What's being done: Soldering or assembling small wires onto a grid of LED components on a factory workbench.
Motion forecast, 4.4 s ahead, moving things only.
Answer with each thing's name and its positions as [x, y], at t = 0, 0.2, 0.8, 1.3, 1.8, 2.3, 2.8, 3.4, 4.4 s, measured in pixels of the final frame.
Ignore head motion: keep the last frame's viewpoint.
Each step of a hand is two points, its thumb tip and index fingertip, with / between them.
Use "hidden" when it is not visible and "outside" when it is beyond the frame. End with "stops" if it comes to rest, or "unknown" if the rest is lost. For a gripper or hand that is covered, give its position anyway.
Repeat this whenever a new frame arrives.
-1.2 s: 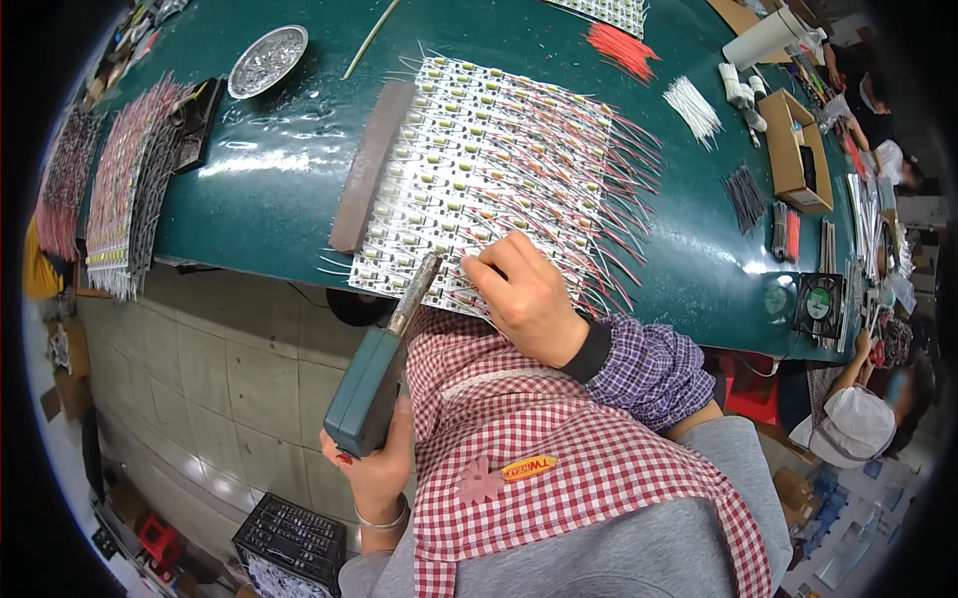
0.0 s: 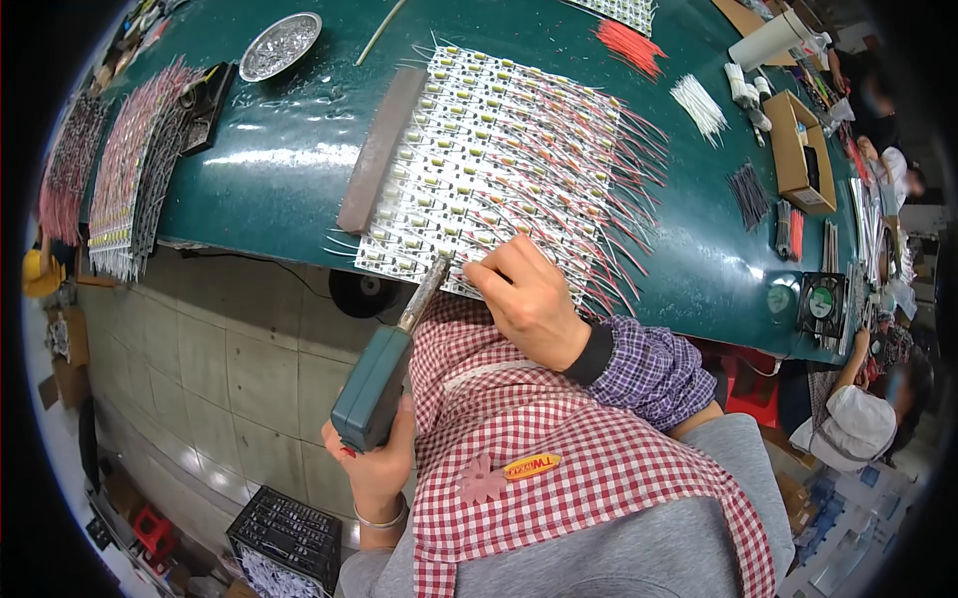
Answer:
dark green soldering gun: [377, 378] [380, 378] [373, 380] [366, 386] [369, 396] [376, 399] [366, 401] [354, 397] [315, 353]
left hand: [407, 399]/[384, 391] [407, 398]/[386, 389] [405, 400]/[386, 394] [400, 407]/[374, 395] [400, 416]/[381, 407] [402, 418]/[384, 413] [397, 421]/[373, 411] [391, 415]/[363, 401] [357, 377]/[330, 353]
right hand: [490, 287]/[474, 271] [488, 289]/[472, 271] [487, 289]/[473, 272] [498, 294]/[481, 274] [489, 309]/[471, 288] [487, 311]/[471, 290] [488, 312]/[471, 291] [496, 281]/[488, 270] [726, 200]/[729, 199]

